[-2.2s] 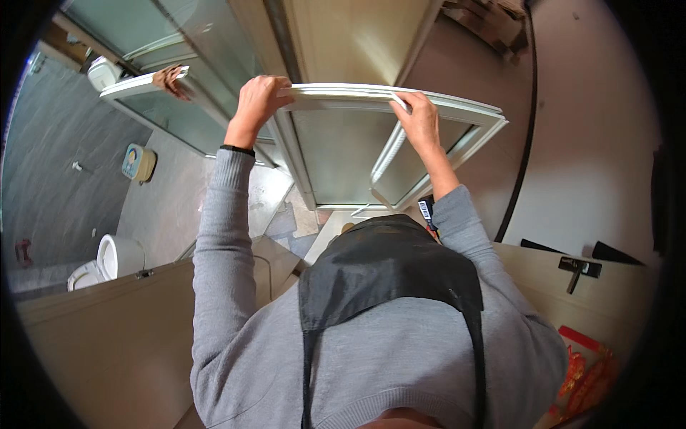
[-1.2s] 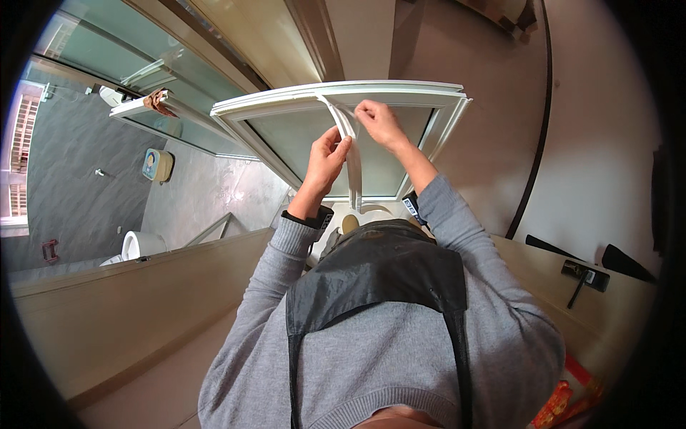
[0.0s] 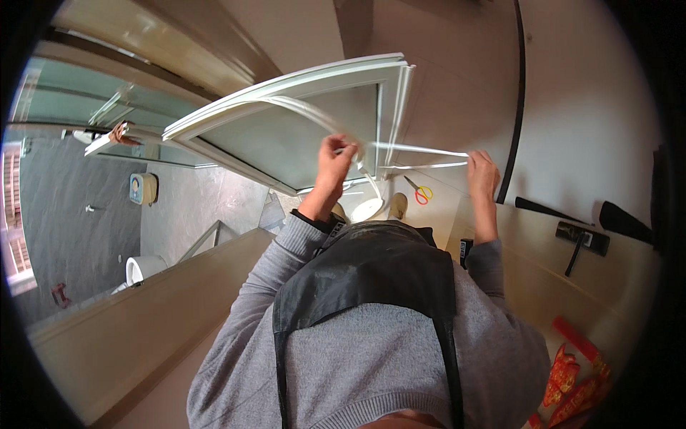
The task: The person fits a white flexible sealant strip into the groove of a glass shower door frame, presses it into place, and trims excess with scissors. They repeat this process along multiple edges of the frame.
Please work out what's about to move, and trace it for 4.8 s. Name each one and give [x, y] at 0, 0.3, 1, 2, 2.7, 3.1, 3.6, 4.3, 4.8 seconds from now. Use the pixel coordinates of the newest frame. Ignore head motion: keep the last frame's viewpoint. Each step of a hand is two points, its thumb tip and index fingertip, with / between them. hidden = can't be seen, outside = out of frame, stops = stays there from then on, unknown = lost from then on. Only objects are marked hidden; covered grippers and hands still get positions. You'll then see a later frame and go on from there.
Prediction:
white flexible sealant strip: [334, 129] [358, 136] [393, 136] [401, 75] [397, 75] [385, 66] [383, 76] [398, 87] [406, 87]
thin white backing tape: [429, 151] [465, 165] hidden [444, 126] stops
left hand: [355, 145]/[344, 136] [364, 164]/[354, 138] [405, 163]/[407, 125] [338, 101]/[334, 96] [304, 125]/[294, 112] [254, 102]/[248, 85] [267, 97]/[262, 89] [318, 99]/[320, 84] [368, 94]/[374, 78]
right hand: [471, 155]/[472, 156] [508, 171]/[508, 168] [404, 172]/[422, 137] [449, 79]/[450, 80] [456, 76]/[458, 78] [460, 66]/[463, 69] [461, 82]/[465, 83] [459, 98]/[460, 82] [455, 98]/[454, 81]

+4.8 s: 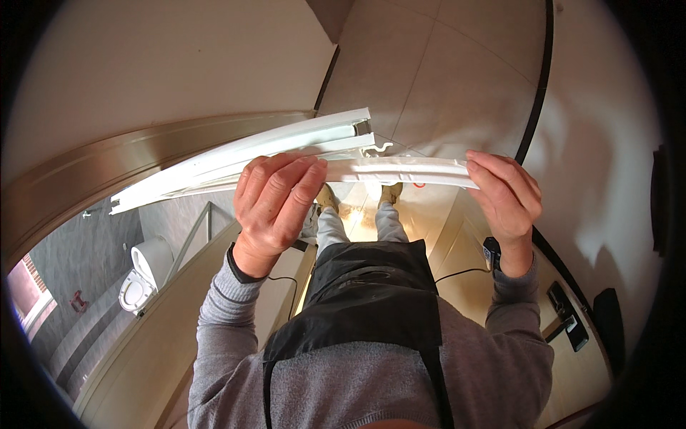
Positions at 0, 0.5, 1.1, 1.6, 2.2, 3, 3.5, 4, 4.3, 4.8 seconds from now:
white flexible sealant strip: [381, 169] [380, 169] [378, 166] [380, 165] [384, 170] [367, 218] [333, 230] [284, 242] [293, 234] [295, 216]
scissors with red and yellow handles: [418, 183] [418, 183] [418, 183] [418, 183] [418, 183] [418, 183] [418, 183] [413, 172] [408, 172] [414, 208]
left hand: [315, 180]/[320, 162] [318, 185]/[321, 164] [321, 174]/[321, 156] [328, 177]/[327, 152] [347, 177]/[351, 157] [340, 228]/[342, 225] [309, 231]/[315, 221] [251, 236]/[244, 229] [270, 231]/[257, 220] [279, 221]/[280, 214]
right hand: [464, 178]/[471, 161] [463, 175]/[470, 159] [464, 180]/[472, 161] [465, 183]/[471, 166] [460, 189]/[470, 171] [442, 206]/[438, 188] [433, 187]/[434, 188] [414, 180]/[416, 176] [412, 185]/[415, 181] [406, 204]/[408, 212]

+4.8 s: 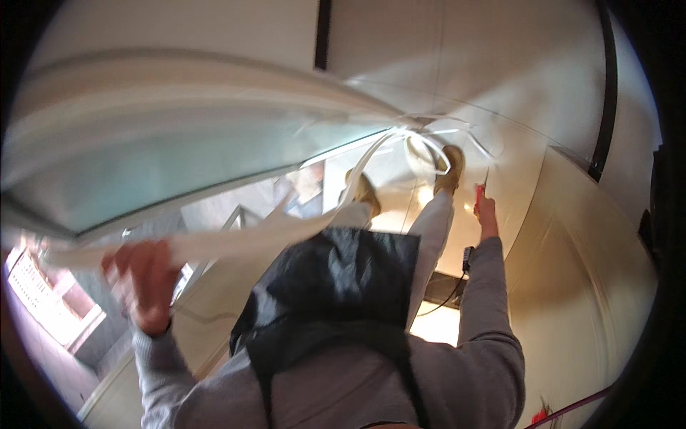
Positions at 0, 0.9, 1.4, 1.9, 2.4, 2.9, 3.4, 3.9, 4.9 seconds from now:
white flexible sealant strip: [204, 246] [65, 276] [63, 275] [67, 275] [71, 270] [71, 274] [73, 277] [75, 276] [64, 293]
scissors with red and yellow handles: [483, 191] outside [213, 423] [197, 405] [196, 397] [196, 401] [200, 404] [207, 394] [412, 299]
left hand: [174, 256]/[161, 247] [149, 286]/[112, 297] [139, 282]/[118, 294] [154, 297]/[139, 304] [171, 290]/[144, 301] [169, 291]/[145, 307] [170, 296]/[152, 311] [174, 297]/[159, 310] [162, 305]/[152, 326]
right hand: [471, 186]/[475, 198] outside/[235, 418] outside/[225, 413] [192, 410]/[217, 398] [188, 402]/[217, 391] [192, 403]/[223, 395] [196, 401]/[225, 397] [207, 389]/[230, 389] [392, 298]/[432, 289]

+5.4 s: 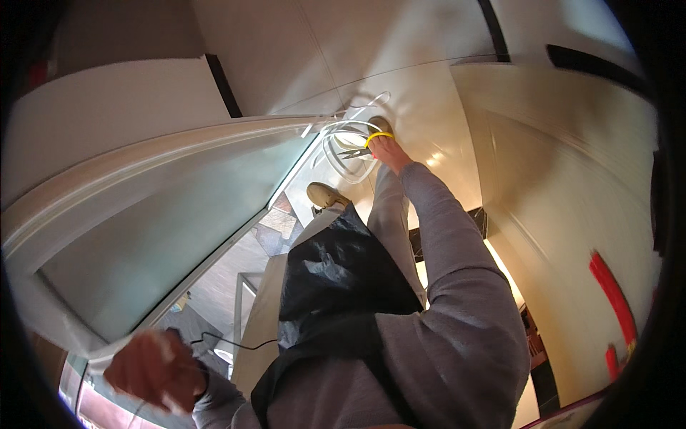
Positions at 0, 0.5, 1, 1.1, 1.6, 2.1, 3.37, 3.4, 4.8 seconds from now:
white flexible sealant strip: [107, 354] [93, 334] [83, 360] [81, 359] [70, 313] [70, 304] [77, 293] [79, 292] [61, 285]
scissors with red and yellow handles: [370, 147] [349, 123] stops
left hand: [160, 337]/[147, 337] [127, 319]/[119, 320] [129, 328]/[115, 339] [123, 328]/[110, 337] [45, 239]/[35, 224] [50, 223]/[38, 200] unknown

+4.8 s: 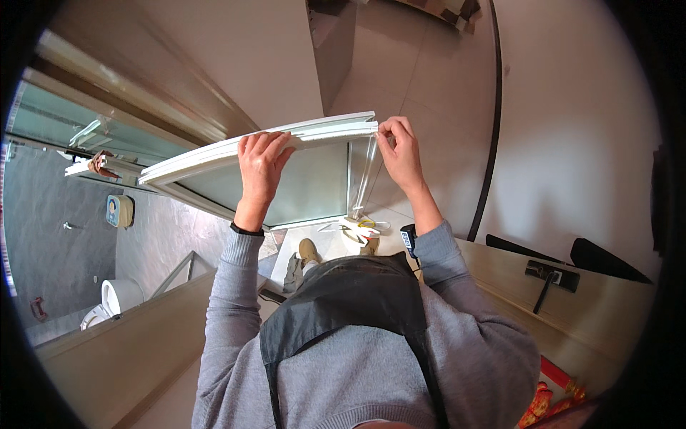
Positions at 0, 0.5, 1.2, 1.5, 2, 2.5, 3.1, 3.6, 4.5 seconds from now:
white flexible sealant strip: [284, 138] [300, 138] [314, 143] [316, 154] [314, 159] [314, 158] [317, 155] [314, 153] [345, 151]
left hand: [291, 149]/[287, 134] [300, 150]/[302, 136] [303, 151]/[306, 139] [300, 164]/[303, 150] [300, 166]/[304, 153] [299, 166]/[302, 151] [299, 165]/[302, 150] [295, 167]/[302, 149] [334, 159]/[340, 141]
right hand: [379, 135]/[381, 132] [378, 133]/[380, 130] [382, 149]/[386, 144] [381, 159]/[382, 154] [380, 165]/[381, 155] [378, 170]/[381, 165] [380, 163]/[382, 153] [380, 161]/[382, 150] [374, 156]/[379, 145]

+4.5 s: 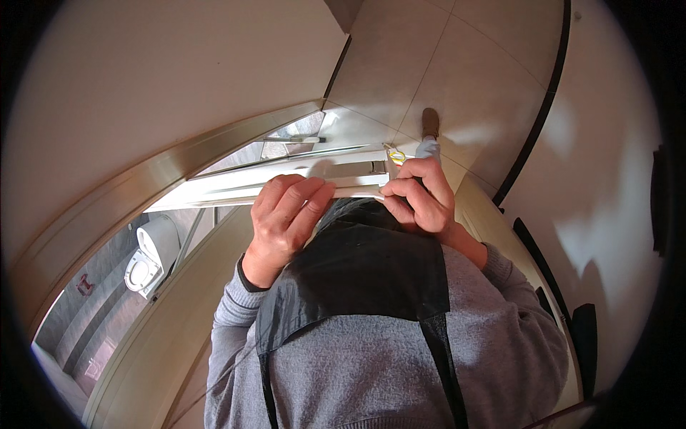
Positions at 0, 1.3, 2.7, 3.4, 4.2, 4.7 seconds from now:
white flexible sealant strip: [338, 193] [261, 198] [215, 185] [216, 191] [226, 170] [221, 226]
left hand: [324, 201]/[329, 185] [343, 205]/[348, 188] [166, 172]/[171, 164] [140, 173]/[144, 169] [135, 179]/[135, 168] [127, 184]/[137, 165]
right hand: [383, 191]/[390, 189] [384, 192]/[388, 189] [395, 264]/[407, 260] [389, 287]/[395, 292] [419, 196]/[424, 194] [376, 301]/[382, 303]

